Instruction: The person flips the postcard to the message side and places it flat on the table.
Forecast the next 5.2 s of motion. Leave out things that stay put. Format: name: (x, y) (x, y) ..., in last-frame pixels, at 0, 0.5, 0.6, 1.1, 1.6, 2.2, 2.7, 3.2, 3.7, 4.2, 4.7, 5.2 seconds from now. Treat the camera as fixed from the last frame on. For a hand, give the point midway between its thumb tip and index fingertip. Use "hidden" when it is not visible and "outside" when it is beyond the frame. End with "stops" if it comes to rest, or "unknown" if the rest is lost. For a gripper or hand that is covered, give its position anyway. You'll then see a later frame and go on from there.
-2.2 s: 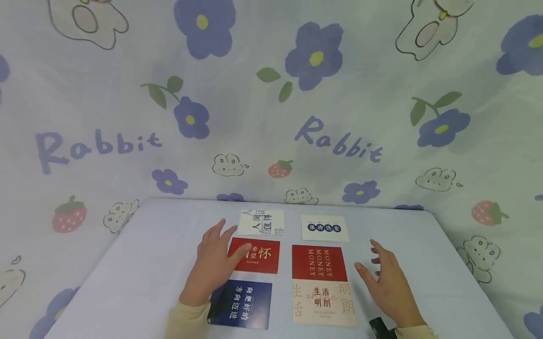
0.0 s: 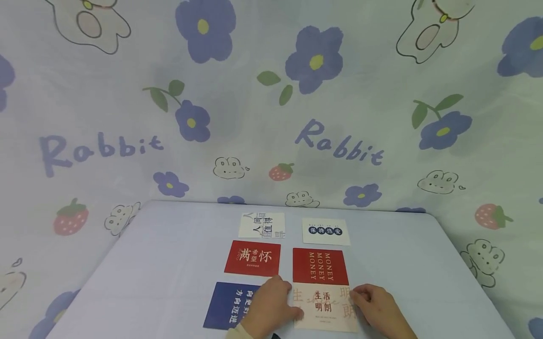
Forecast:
cream postcard with red Chinese lettering: (324, 306) (325, 306) (324, 306) (323, 306) (322, 305) (323, 301) (324, 296) (325, 288) (326, 289) (325, 291) (324, 293) (324, 295)
left hand: (288, 306) (288, 303) (289, 304) (290, 305) (287, 297) (286, 293) (287, 294) (288, 290) (286, 290) (287, 288) (286, 286) (286, 284)

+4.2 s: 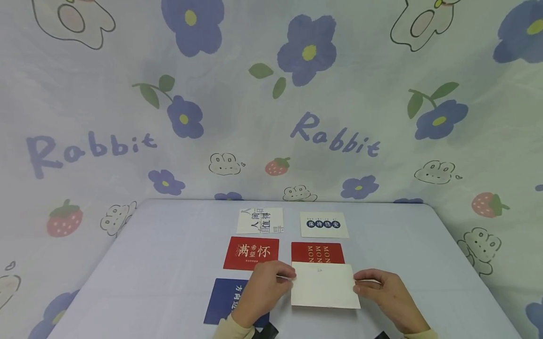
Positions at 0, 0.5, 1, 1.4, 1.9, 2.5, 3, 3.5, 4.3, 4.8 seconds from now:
cream postcard with red Chinese lettering: (324, 284) (323, 286) (323, 289) (323, 292) (323, 296) (324, 300) (325, 301) stops
left hand: (285, 283) (285, 281) (284, 278) (285, 281) (286, 285) (288, 290) (292, 295) (292, 295) (290, 300) (289, 293)
right hand: (346, 285) (344, 282) (344, 283) (344, 284) (344, 289) (344, 293) (345, 296) stops

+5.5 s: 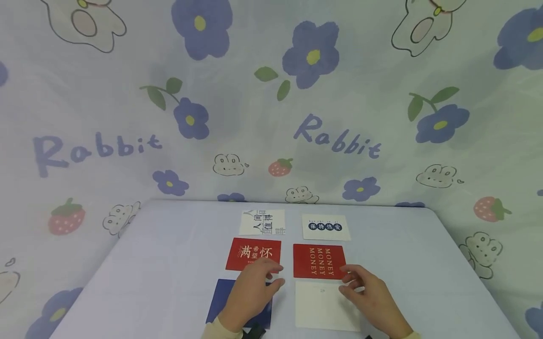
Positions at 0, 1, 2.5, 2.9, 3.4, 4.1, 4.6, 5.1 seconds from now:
blue postcard with white Chinese lettering: (241, 302) (241, 302) (241, 303) (242, 300) (240, 299) (238, 295) stops
left hand: (274, 280) (227, 278) (212, 296) (210, 293) (204, 289) (201, 284) (200, 281) (199, 277)
right hand: (331, 281) (282, 292) (261, 299) (263, 297) (259, 294) (258, 293) (257, 298) (258, 298)

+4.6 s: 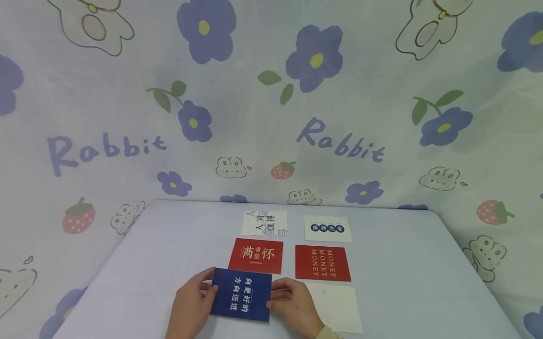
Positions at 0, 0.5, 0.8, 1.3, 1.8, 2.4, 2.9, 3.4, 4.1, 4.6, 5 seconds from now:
left hand: (203, 281) (203, 277) (203, 282) (196, 278) (199, 283) (201, 288) (202, 292) (204, 298) stops
right hand: (259, 298) (259, 298) (259, 300) (259, 298) (261, 296) (263, 287) (262, 290) (262, 291) (263, 296) stops

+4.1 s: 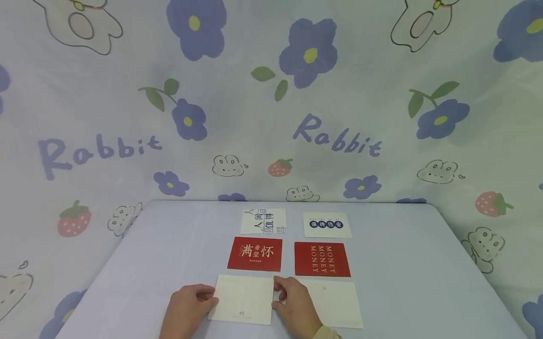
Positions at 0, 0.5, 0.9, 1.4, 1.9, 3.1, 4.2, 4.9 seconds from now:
left hand: (205, 301) (205, 302) (205, 301) (204, 294) (206, 280) (217, 245) (223, 248) (222, 246)
right hand: (263, 294) (263, 296) (263, 297) (263, 294) (266, 279) (265, 247) stops

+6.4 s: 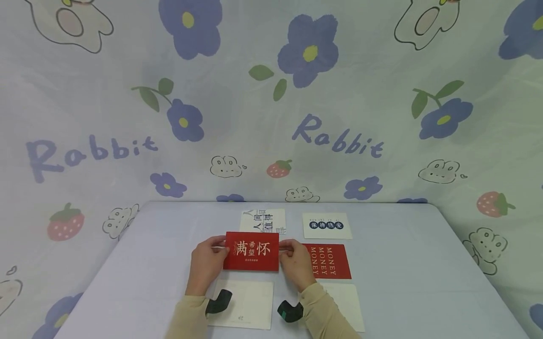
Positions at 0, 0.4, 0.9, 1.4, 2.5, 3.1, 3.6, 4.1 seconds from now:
left hand: (214, 244) (215, 242) (216, 242) (215, 244) (215, 245) (215, 248) (216, 253) (217, 256)

